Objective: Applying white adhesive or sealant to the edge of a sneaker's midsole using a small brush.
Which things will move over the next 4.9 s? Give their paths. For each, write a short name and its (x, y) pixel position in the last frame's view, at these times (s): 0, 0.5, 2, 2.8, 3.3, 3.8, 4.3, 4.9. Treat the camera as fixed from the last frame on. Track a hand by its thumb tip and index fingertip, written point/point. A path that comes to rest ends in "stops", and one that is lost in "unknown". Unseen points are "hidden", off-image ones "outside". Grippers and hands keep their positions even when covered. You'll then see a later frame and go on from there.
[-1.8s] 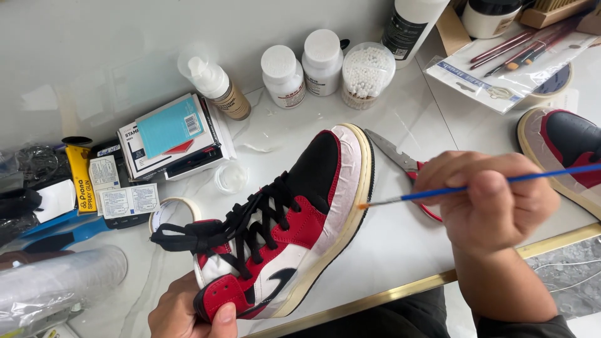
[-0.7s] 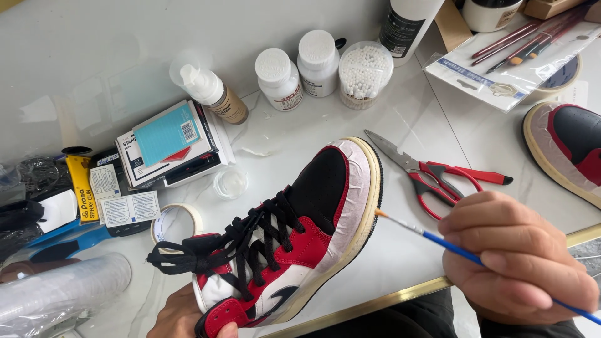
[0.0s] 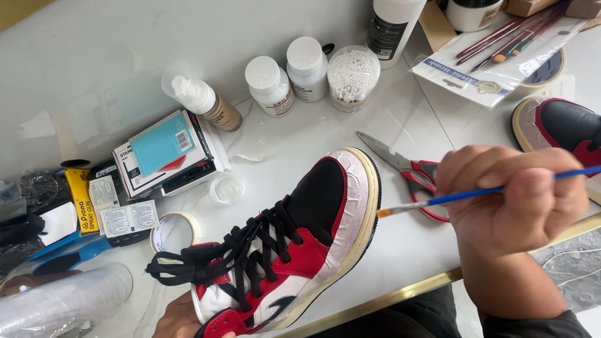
red, black and white sneaker: (289, 252) (286, 251) (233, 317) (212, 304) (136, 288) (166, 264) (179, 253) (202, 250)
small blue paintbrush: (493, 191) (494, 151) (263, 148) (310, 100) (363, 253) (326, 337) outside (390, 240)
left hand: (233, 327)/(228, 305) (229, 318)/(220, 308) outside outside outside/(105, 336) (104, 322)/(127, 314) (123, 313)/(141, 307) (139, 310)/(152, 310)
right hand: (556, 176)/(514, 170) (527, 144)/(498, 149) (253, 150)/(264, 148) (302, 90)/(302, 106) (387, 246)/(372, 237) (321, 320)/(327, 332) outside (421, 249)/(411, 205)

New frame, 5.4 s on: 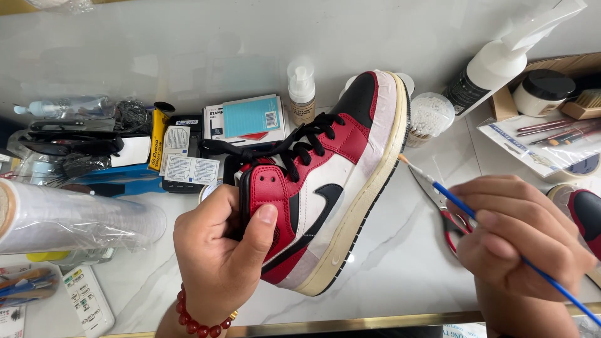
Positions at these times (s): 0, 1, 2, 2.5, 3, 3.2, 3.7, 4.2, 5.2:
red, black and white sneaker: (325, 183) (336, 189) (363, 254) (352, 221) (354, 224) (353, 225) (351, 224) stops
small blue paintbrush: (498, 237) (479, 260) (507, 282) (462, 226) (435, 189) (435, 202) (409, 202) (408, 221) (404, 193)
left hand: (269, 207)/(263, 218) (282, 205)/(276, 218) (324, 284)/(326, 287) (324, 251)/(324, 247) (337, 266)/(327, 246) (336, 268)/(325, 252) (331, 268)/(320, 257) (331, 262)/(321, 248) (332, 264)/(320, 251)
right hand: (492, 228)/(495, 209) (458, 244)/(462, 224) (538, 299)/(522, 277) (454, 220)/(454, 214) (421, 180)/(426, 181) (419, 193)/(429, 188) (391, 198)/(400, 190) (387, 220)/(397, 210) (384, 191)/(389, 186)

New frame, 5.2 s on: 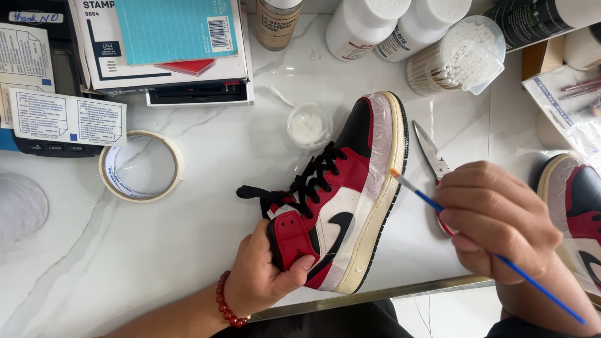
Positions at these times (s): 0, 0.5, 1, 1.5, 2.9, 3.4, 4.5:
small blue paintbrush: (486, 246) (452, 275) (461, 267) (424, 292) (454, 326) (479, 290) (491, 251)
right hand: (446, 226)/(449, 208) (420, 265)/(429, 246) (437, 248)/(437, 234) (400, 294)/(408, 280) (415, 304)/(418, 291) (479, 286)/(460, 264) (468, 223)/(464, 222)

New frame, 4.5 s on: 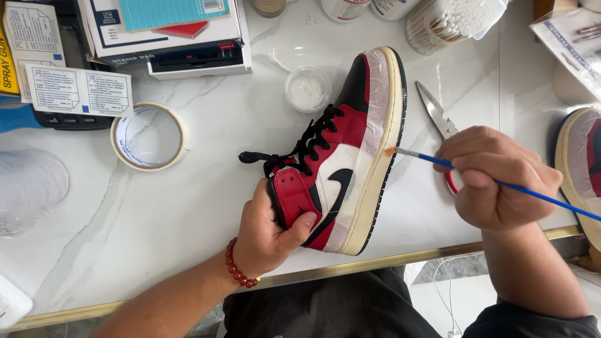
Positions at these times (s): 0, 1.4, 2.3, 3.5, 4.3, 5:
red, black and white sneaker: (339, 156) (335, 177) (338, 161) (341, 162) (362, 159) (363, 156)
small blue paintbrush: (495, 183) (498, 142) (400, 173) (397, 169) (483, 262) (435, 264)
left hand: (312, 217)/(296, 187) (299, 219)/(297, 192) (301, 211)/(292, 190) (302, 212)/(293, 192) (337, 226)/(314, 221) (342, 231)/(320, 210)
right hand: (470, 156)/(467, 160) (541, 136)/(505, 138) (384, 172)/(384, 171) (384, 156)/(384, 161) (513, 279)/(504, 258) (432, 270)/(445, 253)

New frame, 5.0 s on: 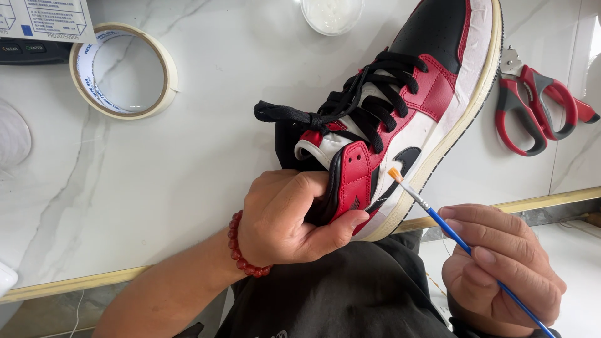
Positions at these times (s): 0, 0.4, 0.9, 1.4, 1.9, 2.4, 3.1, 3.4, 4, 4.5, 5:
red, black and white sneaker: (399, 117) (397, 116) (389, 117) (388, 116) (389, 117) (385, 119) (391, 124) stops
small blue paintbrush: (471, 253) (469, 253) (460, 252) (445, 269) (469, 266) (503, 239) (483, 238) (482, 245) (468, 259) (447, 262) (461, 257)
left hand: (363, 213)/(338, 186) (363, 211)/(336, 189) (358, 213)/(329, 194) (359, 212)/(327, 195) (358, 213)/(327, 196) (355, 211)/(326, 192) (356, 209)/(331, 190) (358, 213)/(332, 194) (356, 213)/(329, 193) stops
right hand: (469, 261)/(485, 241) (474, 258)/(492, 247) (465, 258)/(480, 245) (445, 277)/(466, 264) (492, 287)/(500, 264) (536, 268)/(536, 240) (411, 250)/(416, 226) (405, 252)/(408, 238) (506, 316)/(490, 255) (470, 297)/(456, 255) (485, 294)/(472, 254)

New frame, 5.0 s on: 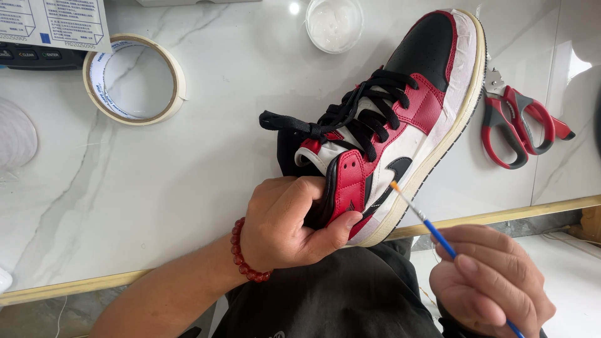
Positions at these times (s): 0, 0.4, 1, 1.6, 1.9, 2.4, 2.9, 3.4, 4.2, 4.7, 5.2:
red, black and white sneaker: (392, 131) (389, 131) (394, 134) (401, 135) (404, 134) (401, 133) (401, 133) (403, 133) (401, 136) stops
small blue paintbrush: (457, 258) (445, 256) (451, 265) (466, 263) (463, 275) (470, 253) (442, 247) (446, 246) (504, 198) (495, 203) (448, 240)
left hand: (355, 215)/(330, 193) (353, 215)/(329, 197) (354, 216)/(330, 200) (355, 216)/(333, 201) (358, 217)/(336, 200) (358, 221)/(337, 204) (358, 221)/(336, 205) (360, 221)/(337, 207) (359, 223)/(337, 204) (359, 228)/(336, 209) (367, 234)/(348, 208)
right hand: (480, 293)/(468, 256) (456, 268)/(453, 248) (443, 280)/(458, 264) (488, 312)/(472, 260) (450, 277)/(464, 268) (448, 253)/(485, 252) (433, 258)/(451, 243) (436, 262)/(449, 255) (581, 215)/(516, 197) (551, 221)/(494, 200) (434, 242)/(463, 239)

